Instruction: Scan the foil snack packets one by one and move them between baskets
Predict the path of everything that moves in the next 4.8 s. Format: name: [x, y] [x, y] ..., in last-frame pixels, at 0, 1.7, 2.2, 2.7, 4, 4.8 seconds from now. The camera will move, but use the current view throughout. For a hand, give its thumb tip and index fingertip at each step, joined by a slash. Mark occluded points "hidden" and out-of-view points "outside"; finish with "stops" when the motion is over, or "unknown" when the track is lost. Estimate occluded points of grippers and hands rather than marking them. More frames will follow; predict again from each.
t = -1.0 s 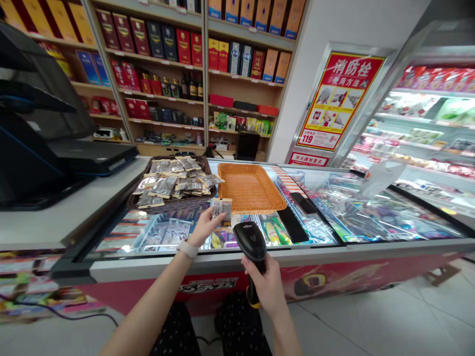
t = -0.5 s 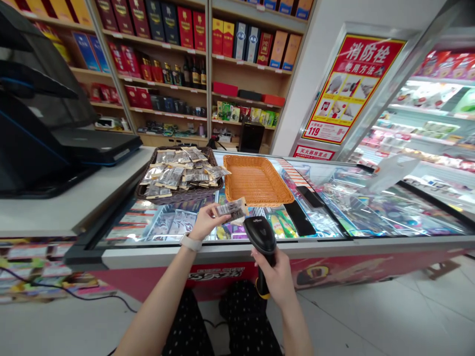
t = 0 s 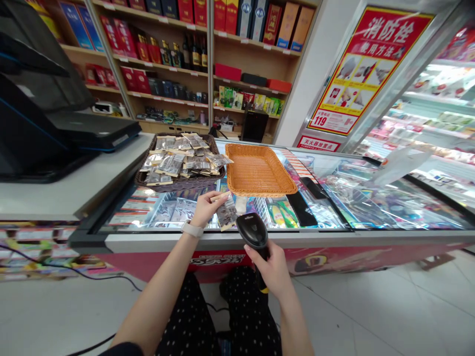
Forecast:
black and yellow barcode scanner: [254, 235] [250, 240] hidden hidden [262, 234] [265, 236]
foil snack packet: [226, 210] [223, 206] [175, 132] hidden hidden hidden
left hand: [229, 197]/[226, 198] [224, 194]/[220, 198] [160, 125]/[158, 133] [173, 129]/[169, 125] [225, 161]/[212, 159] [220, 157]/[215, 153]
right hand: [245, 245]/[246, 246] [241, 248]/[241, 255] unknown

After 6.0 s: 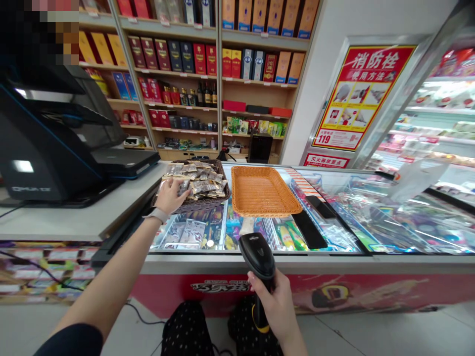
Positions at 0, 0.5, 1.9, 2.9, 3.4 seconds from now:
left hand: [188, 190]/[183, 181] [185, 195]/[180, 181] [202, 200]/[204, 198] [203, 211]/[207, 201] [121, 195]/[112, 190]
right hand: [249, 271]/[249, 277] [251, 273]/[250, 278] [249, 278]/[247, 280] [254, 268]/[252, 267] [246, 274]/[246, 276]

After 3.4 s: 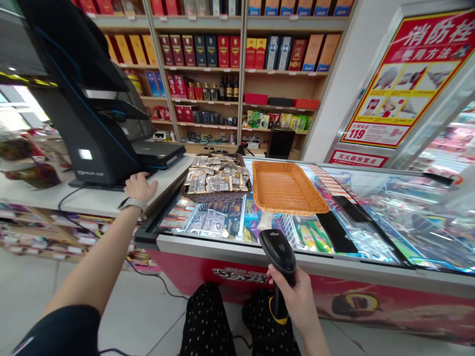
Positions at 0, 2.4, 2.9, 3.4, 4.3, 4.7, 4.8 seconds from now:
black and yellow barcode scanner: [278, 255] hidden hidden [264, 240] hidden hidden hidden
left hand: [156, 181]/[148, 176] [137, 186]/[123, 178] [134, 185]/[119, 179] [182, 178]/[178, 169] [217, 189]/[212, 181] stops

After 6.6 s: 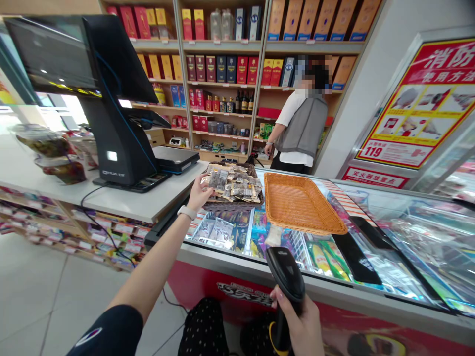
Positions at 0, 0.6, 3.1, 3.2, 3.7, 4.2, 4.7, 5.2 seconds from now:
black and yellow barcode scanner: [286, 277] [292, 278] [288, 281] [288, 278] [257, 259] [250, 253] [252, 252] [274, 255]
foil snack packet: [215, 181] [234, 188] [238, 196] [241, 201] [240, 211] [238, 211] [238, 212] [242, 212]
left hand: [216, 189]/[211, 179] [224, 194]/[219, 193] [232, 191]/[224, 202] [235, 199]/[231, 208] [235, 208]/[235, 216] [235, 208]/[236, 208] [236, 208]/[237, 209] [245, 217]/[240, 208]
right hand: [275, 291]/[273, 296] [281, 287]/[278, 291] [278, 291]/[275, 294] [278, 288]/[275, 291] [247, 263]/[247, 268] [239, 256]/[240, 264] [242, 256]/[243, 258] [267, 261]/[266, 265]

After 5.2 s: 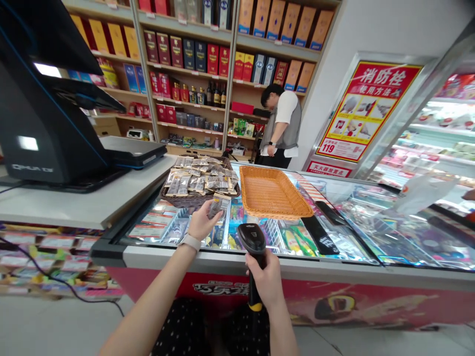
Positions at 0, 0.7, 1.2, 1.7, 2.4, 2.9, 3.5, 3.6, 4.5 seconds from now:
black and yellow barcode scanner: [253, 245] [268, 258] [278, 271] [291, 287] [279, 295] [287, 313] [294, 330] [290, 329] [267, 234]
foil snack packet: [217, 206] [216, 202] [219, 197] [234, 199] [252, 203] stops
foil snack packet: hidden hidden hidden hidden hidden [180, 181] [239, 236] [233, 234] [226, 211]
right hand: [246, 252]/[245, 257] [262, 267]/[257, 267] [272, 282]/[264, 278] [285, 304]/[276, 302] [273, 315]/[264, 308] [279, 340]/[268, 326] outside/[273, 336] outside/[271, 335] [262, 237]/[262, 247]

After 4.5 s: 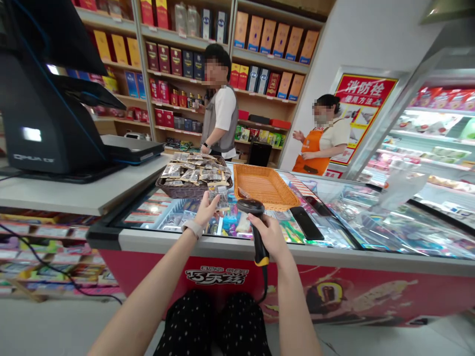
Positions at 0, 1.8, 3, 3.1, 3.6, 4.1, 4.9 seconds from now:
black and yellow barcode scanner: [253, 214] [243, 226] [261, 233] [259, 232] [255, 234] [257, 236] [248, 244]
foil snack packet: [217, 198] [220, 197] [252, 195] stops
foil snack packet: hidden hidden hidden hidden hidden [217, 172] [226, 210]
left hand: [224, 196]/[218, 196] [230, 201]/[226, 197] [209, 175]/[200, 171] [208, 175]/[194, 171] [219, 176]/[208, 174] [222, 180]/[213, 172] [230, 213]/[229, 207]
right hand: [248, 215]/[249, 227] [236, 232]/[237, 239] [253, 239]/[251, 242] [250, 241]/[249, 244] [247, 243]/[247, 247] [249, 244]/[249, 249] [238, 253]/[240, 261]

